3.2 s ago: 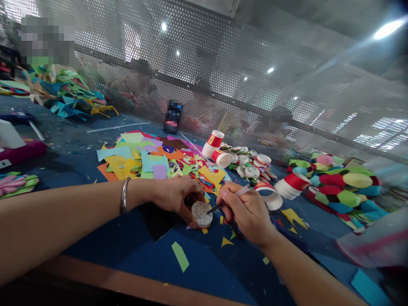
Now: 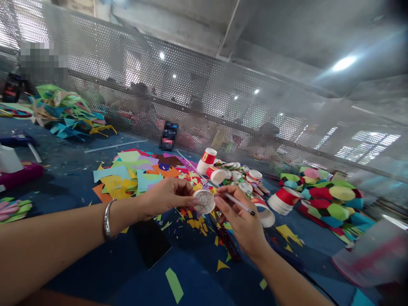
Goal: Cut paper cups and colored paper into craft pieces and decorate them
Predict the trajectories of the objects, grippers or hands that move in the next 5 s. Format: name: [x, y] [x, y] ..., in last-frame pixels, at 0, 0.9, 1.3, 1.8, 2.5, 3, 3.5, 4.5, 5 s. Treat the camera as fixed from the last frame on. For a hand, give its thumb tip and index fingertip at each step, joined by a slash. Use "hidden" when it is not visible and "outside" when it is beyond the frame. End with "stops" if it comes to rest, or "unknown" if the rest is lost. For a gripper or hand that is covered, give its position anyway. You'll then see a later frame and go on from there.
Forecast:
round paper cup base with drawing: [203, 201] [204, 195] [204, 193] [201, 185] [205, 189] [205, 187] stops
pen: [237, 202] [233, 201] [235, 201] [237, 202] [228, 210] stops
left hand: [201, 203]/[195, 201] [201, 197]/[194, 195] [200, 196]/[193, 194] [198, 188]/[192, 188] [203, 193]/[194, 190] [203, 194]/[194, 191] [204, 194]/[196, 191] [204, 193]/[199, 186] [206, 192]/[198, 185]
right hand: [217, 198]/[219, 193] [219, 195]/[216, 193] [221, 194]/[219, 191] [218, 198]/[220, 195] [212, 201]/[209, 204] stops

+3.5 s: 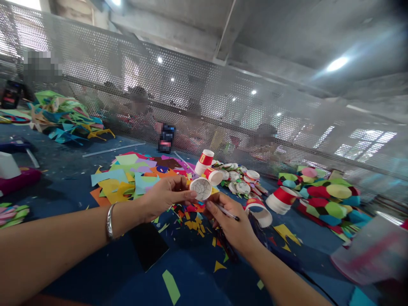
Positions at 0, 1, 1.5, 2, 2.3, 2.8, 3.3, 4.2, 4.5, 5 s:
left hand: [199, 195]/[193, 193] [200, 195]/[195, 187] [201, 193]/[195, 186] [201, 191]/[195, 187] [202, 193]/[195, 189] [201, 194]/[198, 190] [203, 193]/[197, 189] [202, 191]/[199, 189] stops

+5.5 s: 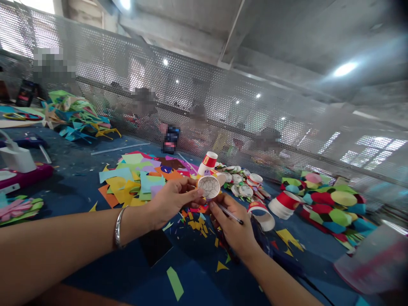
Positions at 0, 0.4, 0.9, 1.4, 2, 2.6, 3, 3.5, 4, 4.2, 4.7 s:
left hand: [207, 191]/[204, 189] [207, 192]/[206, 189] [209, 199]/[209, 190] [207, 193]/[206, 191] [207, 193]/[207, 191] [207, 192]/[206, 192] [208, 194]/[207, 194] [208, 194]/[207, 193] [204, 189]/[202, 190] [205, 191]/[202, 191] [207, 199]/[205, 192]

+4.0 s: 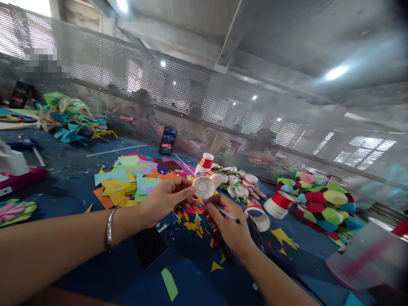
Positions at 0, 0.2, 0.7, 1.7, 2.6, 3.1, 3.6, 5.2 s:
round paper cup base with drawing: [203, 188] [205, 189] [203, 188] [230, 160] hidden hidden hidden hidden
pen: [225, 212] [225, 213] [226, 213] [246, 170] [253, 197] [231, 217] [232, 219] [204, 229]
red and white paper cup: [206, 162] [206, 162] [206, 162] [206, 162] [206, 162] [208, 162] [208, 161] [187, 175]
left hand: [199, 190]/[197, 191] [200, 192]/[198, 191] [202, 199]/[201, 193] [196, 197]/[194, 197] [191, 198]/[192, 199] [209, 152]/[209, 155] [213, 154]/[212, 149] [178, 172]/[177, 173]
right hand: [207, 203]/[206, 207] [207, 203]/[206, 206] [207, 202]/[206, 207] [231, 167]/[230, 172] [236, 188]/[238, 193] [218, 212]/[219, 218] [219, 213]/[220, 218] [229, 195]/[228, 194]

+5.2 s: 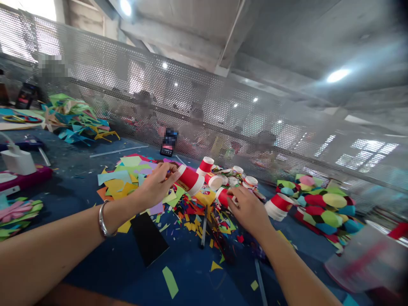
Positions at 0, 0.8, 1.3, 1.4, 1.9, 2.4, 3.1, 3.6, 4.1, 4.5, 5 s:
red and white paper cup: [188, 177] [182, 180] [174, 170] [169, 168] [168, 165] [169, 163] [164, 157] [163, 154] [152, 148] [153, 149] [165, 160]
red and white paper cup: [214, 182] [214, 182] [214, 182] [214, 182] [215, 180] [240, 174] [283, 196] [281, 200] stops
red and white paper cup: [223, 197] [224, 164] [203, 165] stops
red and white paper cup: hidden hidden hidden hidden hidden hidden [165, 170] [165, 170] [164, 168] [182, 154] [198, 156]
left hand: [179, 174]/[178, 174] [177, 172]/[174, 178] [169, 166]/[165, 170] [163, 163]/[160, 166] [161, 159]/[158, 160] [161, 157]/[158, 159] [156, 150]/[153, 153] [154, 150]/[151, 152] [142, 144]/[139, 147] [144, 144]/[141, 147] [157, 158]/[161, 153]
right hand: [229, 197]/[227, 195] [224, 166]/[230, 156] [207, 157]/[207, 152] [203, 160]/[204, 158] [216, 178]/[216, 172] [242, 174]/[245, 178] [284, 189]/[291, 194] [271, 184]/[273, 183] [170, 168]/[170, 161] [183, 160]/[189, 151] unknown

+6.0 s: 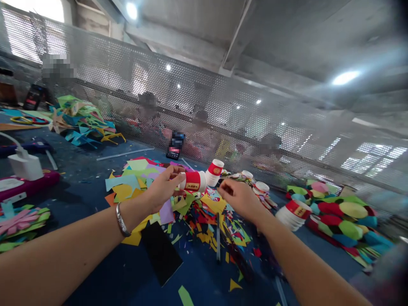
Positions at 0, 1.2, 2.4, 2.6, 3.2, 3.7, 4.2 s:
red and white paper cup: [193, 181] [212, 191] [219, 196] [219, 196] [220, 200] [229, 204] [229, 204]
dark red-handled scissors: [237, 254] [240, 226] [227, 224] [228, 224] [231, 231] [237, 234] [235, 233]
left hand: [187, 175]/[186, 173] [209, 194]/[203, 181] [217, 205]/[208, 187] [218, 207]/[208, 189] [218, 215]/[210, 197] [225, 216]/[216, 201] [224, 217]/[215, 206]
right hand: [220, 190]/[222, 195] [238, 212]/[241, 227] [227, 217]/[222, 220] [228, 217]/[222, 223] [227, 216]/[225, 231] [236, 213]/[227, 231] [232, 214]/[229, 233]

